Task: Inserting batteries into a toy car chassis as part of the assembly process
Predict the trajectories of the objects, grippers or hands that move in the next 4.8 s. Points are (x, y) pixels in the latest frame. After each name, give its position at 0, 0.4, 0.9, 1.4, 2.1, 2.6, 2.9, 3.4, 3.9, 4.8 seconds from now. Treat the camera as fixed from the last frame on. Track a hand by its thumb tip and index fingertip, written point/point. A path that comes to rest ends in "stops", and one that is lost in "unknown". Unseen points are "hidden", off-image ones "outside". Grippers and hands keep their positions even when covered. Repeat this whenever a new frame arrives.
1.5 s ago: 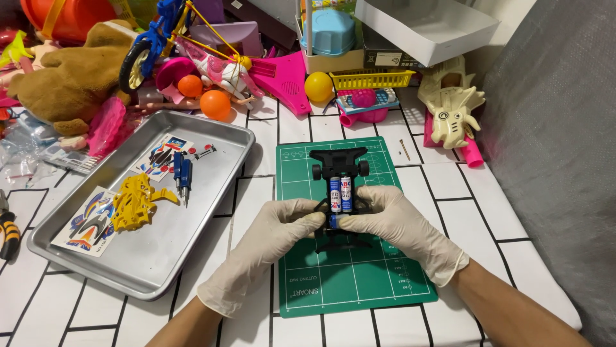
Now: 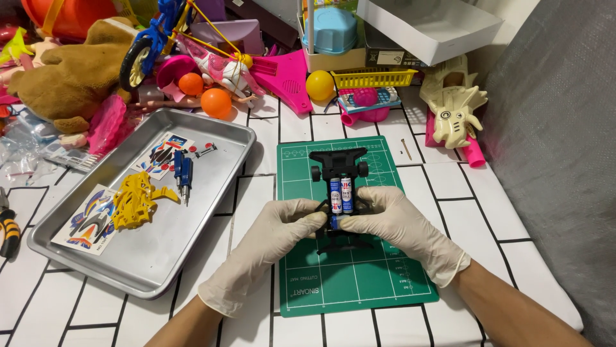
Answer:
black toy car chassis: (341, 199) (336, 203) (319, 222) (317, 224) (318, 227) (321, 217) (319, 218) (325, 229) stops
blue and white AA battery: (346, 195) (344, 199) (330, 217) (328, 219) (328, 221) (331, 211) (330, 212) (335, 221) (335, 219) (341, 215)
blue and white AA battery: (335, 195) (332, 200) (319, 222) (318, 225) (317, 225) (320, 213) (320, 213) (327, 222) (329, 221) (330, 216)
left hand: (333, 215)/(331, 211) (328, 209)/(324, 199) (329, 207)/(313, 175) (318, 209)/(312, 185) (318, 212)/(320, 185) (317, 209)/(324, 203) (319, 210)/(323, 206) (327, 222)/(328, 219) (327, 218)/(329, 219) (327, 227)/(327, 210)
right hand: (333, 225)/(332, 205) (331, 228)/(330, 210) (320, 246)/(316, 230) (323, 247)/(316, 230) (321, 249)/(315, 234) (325, 237)/(317, 222) (341, 213)/(350, 202) (328, 236)/(327, 201) (331, 230)/(331, 195) (347, 215)/(325, 214)

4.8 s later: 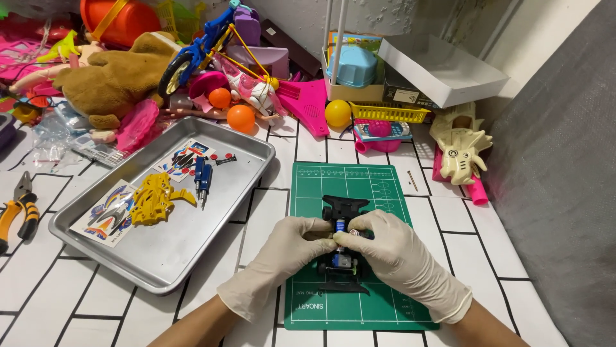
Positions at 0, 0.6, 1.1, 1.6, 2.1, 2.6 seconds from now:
blue and white AA battery: (353, 234) (350, 240) (345, 240) (345, 237) (349, 241) (333, 221)
blue and white AA battery: (341, 234) (343, 242) (343, 248) (338, 236) (340, 240) (323, 222)
left hand: (338, 245)/(338, 228) (337, 254)/(337, 232) (336, 252)/(334, 231) (339, 245)/(339, 212) (347, 256)/(350, 228) (332, 234)/(339, 204)
right hand: (358, 235)/(339, 231) (352, 237)/(340, 239) (349, 236)/(341, 224) (342, 244)/(338, 222) (342, 253)/(344, 229) (362, 228)/(360, 204)

